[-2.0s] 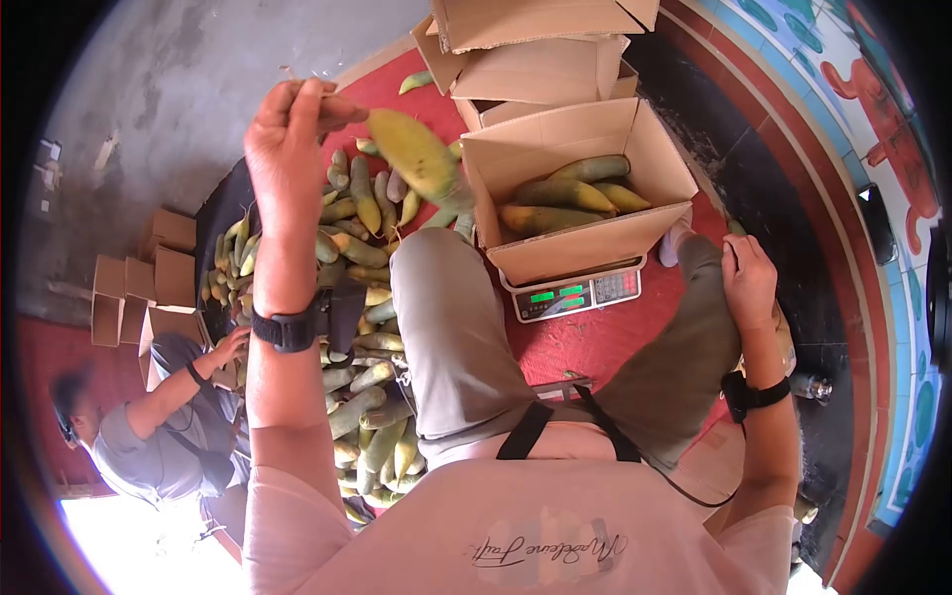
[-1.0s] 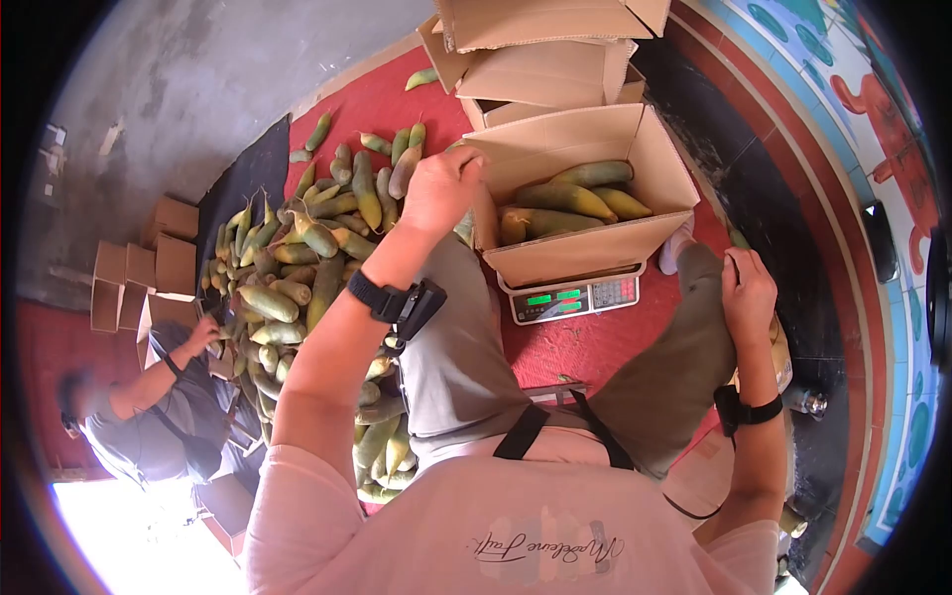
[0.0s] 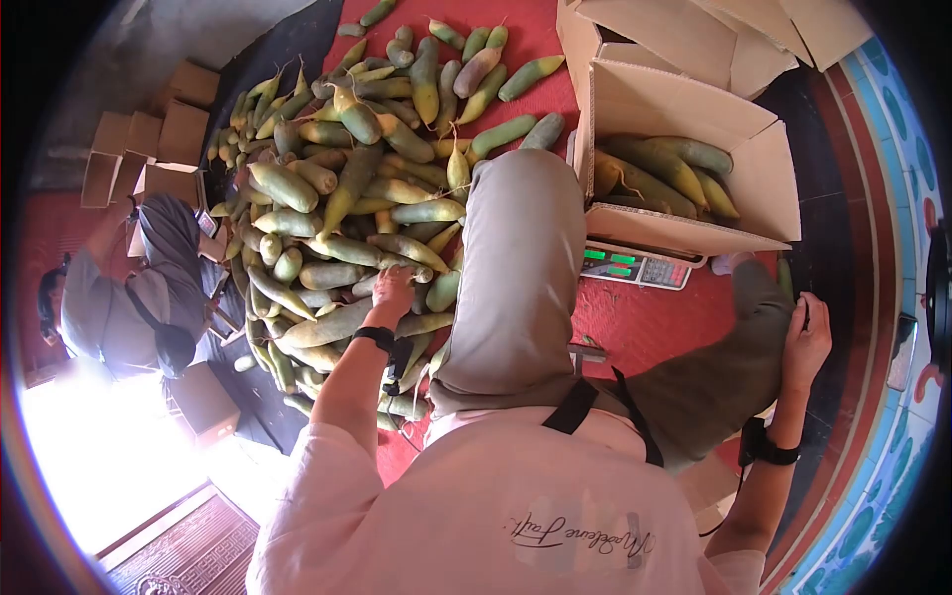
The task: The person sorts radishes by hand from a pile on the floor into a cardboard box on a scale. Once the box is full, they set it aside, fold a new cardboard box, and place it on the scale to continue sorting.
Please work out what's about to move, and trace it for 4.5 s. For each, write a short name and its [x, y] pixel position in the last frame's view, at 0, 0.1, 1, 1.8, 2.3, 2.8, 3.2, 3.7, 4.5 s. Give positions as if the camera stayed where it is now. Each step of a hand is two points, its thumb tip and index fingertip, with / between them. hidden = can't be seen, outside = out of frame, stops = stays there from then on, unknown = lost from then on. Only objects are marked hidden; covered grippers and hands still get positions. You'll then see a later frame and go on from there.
green radish with a thin root: hidden hidden hidden [397, 278] [385, 278] [400, 249] [376, 162] [602, 33] [624, 132]
left hand: [412, 287]/[410, 271] [414, 294]/[414, 274] [411, 274]/[405, 275] [405, 267]/[404, 267] [354, 261]/[359, 264] [340, 233]/[344, 240] [324, 99]/[325, 124] outside [656, 100]/[650, 98]

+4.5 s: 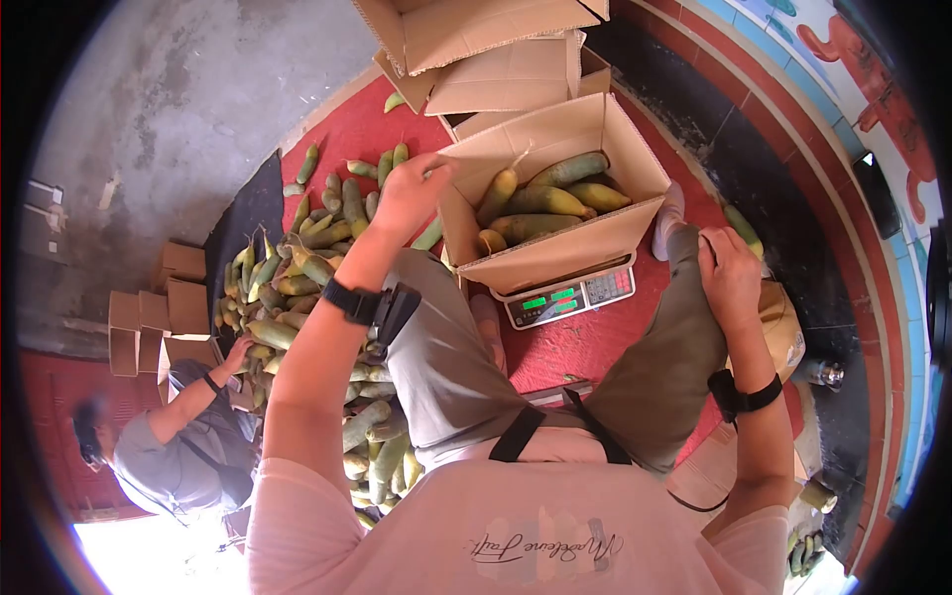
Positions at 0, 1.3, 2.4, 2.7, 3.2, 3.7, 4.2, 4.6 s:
large light green radish: [424, 381] [424, 381] [438, 358] [442, 358] [448, 355] [451, 356] [383, 339] [377, 233]
left hand: [446, 172]/[451, 170] [348, 332]/[347, 330] [423, 386]/[419, 385] [430, 388]/[418, 384] [443, 383]/[420, 372] [455, 384]/[427, 379] [371, 355]/[374, 358] [354, 265]/[355, 253]

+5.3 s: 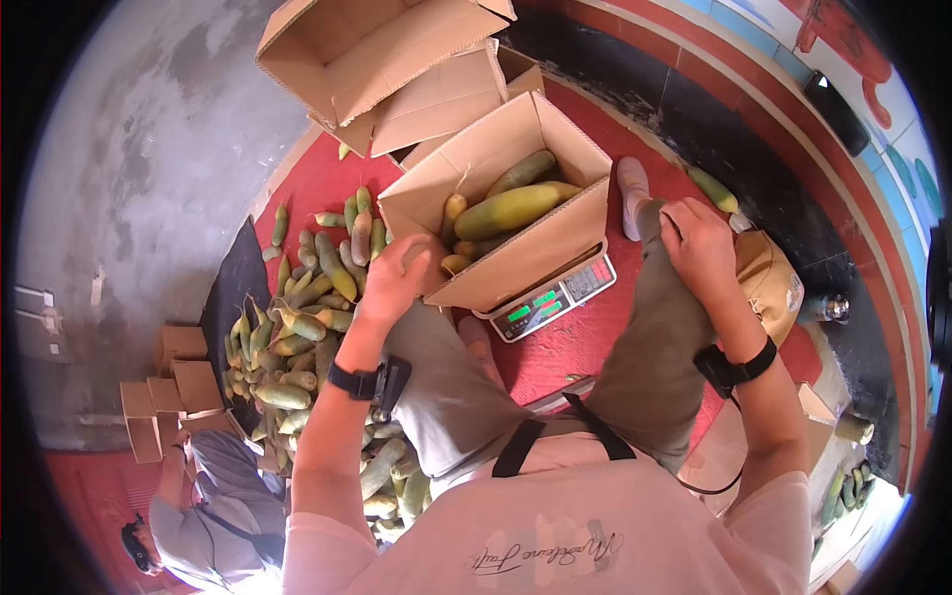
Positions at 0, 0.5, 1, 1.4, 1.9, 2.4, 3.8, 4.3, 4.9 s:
empty cardboard box: [729, 451] [729, 451] [729, 451] [765, 459] [765, 451] [804, 449] outside [180, 27] [203, 84]
left hand: [428, 258]/[424, 240] [366, 279]/[363, 260] [372, 279]/[368, 261] [371, 281]/[369, 266] [368, 290]/[366, 280] [363, 300]/[360, 290] [351, 308]/[345, 299] [351, 303]/[346, 297] [357, 301]/[354, 295]
right hand: [668, 221]/[671, 215] [653, 221]/[659, 217] [765, 358]/[780, 340] [738, 457]/[743, 457] [745, 445]/[748, 446] [790, 444]/[794, 441] outside [334, 17]/[317, 1] [621, 155]/[620, 147]

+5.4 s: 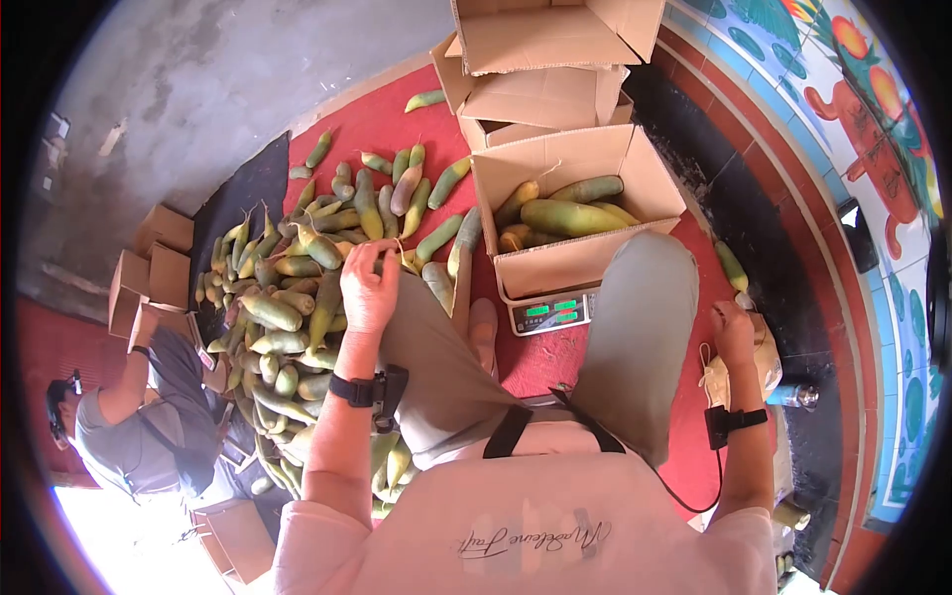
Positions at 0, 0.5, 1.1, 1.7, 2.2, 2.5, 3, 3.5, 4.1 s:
left hand: [391, 254]/[392, 247] [366, 316]/[369, 305] [377, 321]/[384, 313] [409, 306]/[418, 296] [427, 300]/[436, 293] [421, 306]/[427, 298] [413, 318]/[419, 311] [428, 303]/[434, 295] [476, 214]/[465, 218]
right hand: [715, 313]/[717, 306] [722, 350]/[722, 342] [739, 379]/[738, 373] [743, 408]/[744, 402] [745, 422]/[746, 417] [745, 416]/[746, 411] [737, 393]/[736, 388] [743, 370]/[743, 367] [693, 193]/[694, 204]

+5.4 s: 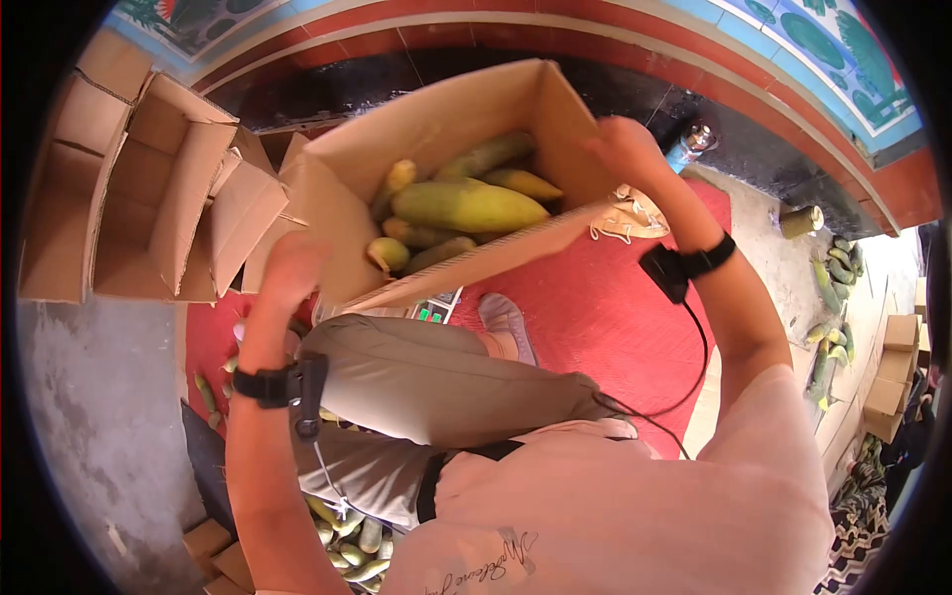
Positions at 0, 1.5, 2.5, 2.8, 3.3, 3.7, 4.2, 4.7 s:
cardboard box of radishes: [454, 190] [628, 321] [676, 292] [710, 313] [709, 331] [674, 368] stops
left hand: [326, 247]/[327, 256] [274, 443]/[295, 450] [297, 557]/[309, 549] [294, 571]/[303, 560] [290, 557]/[301, 547] [283, 559]/[293, 550] [271, 519]/[265, 514] [291, 519]/[279, 519]
right hand: [584, 144]/[598, 145] [495, 175]/[496, 181] [635, 273]/[632, 253] [661, 300]/[665, 281] [654, 299]/[661, 287] [618, 265]/[626, 260] [343, 326]/[345, 313] [408, 383]/[415, 363]

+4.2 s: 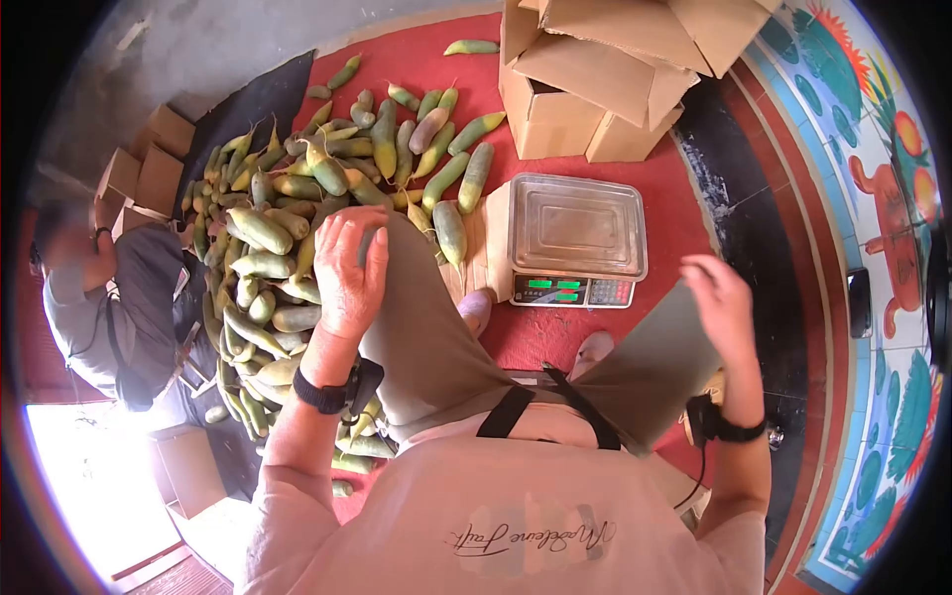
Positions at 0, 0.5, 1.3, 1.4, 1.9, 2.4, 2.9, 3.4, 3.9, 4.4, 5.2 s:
flat cardboard sheet: [479, 253] [479, 253] [470, 245] [468, 243] [466, 243] [469, 242] [463, 210] [612, 151] [823, 251] [826, 214] [748, 120]
left hand: [381, 231]/[380, 219] [352, 248]/[341, 230] [344, 251]/[335, 243] [343, 251]/[335, 243] [340, 251]/[333, 247] [329, 267]/[323, 263] [350, 256]/[342, 253] [370, 247]/[364, 242] [433, 222]/[425, 217] [481, 208]/[468, 205] [507, 190]/[496, 186]
right hand: [688, 274]/[686, 267] [508, 299]/[526, 297] [483, 288]/[493, 286] [482, 282]/[490, 282] [477, 275]/[481, 273] [482, 278]/[488, 274] [455, 174]/[452, 182] [654, 195]/[640, 181] [844, 324]/[844, 308] [849, 274]/[851, 258] [794, 150]/[792, 144]

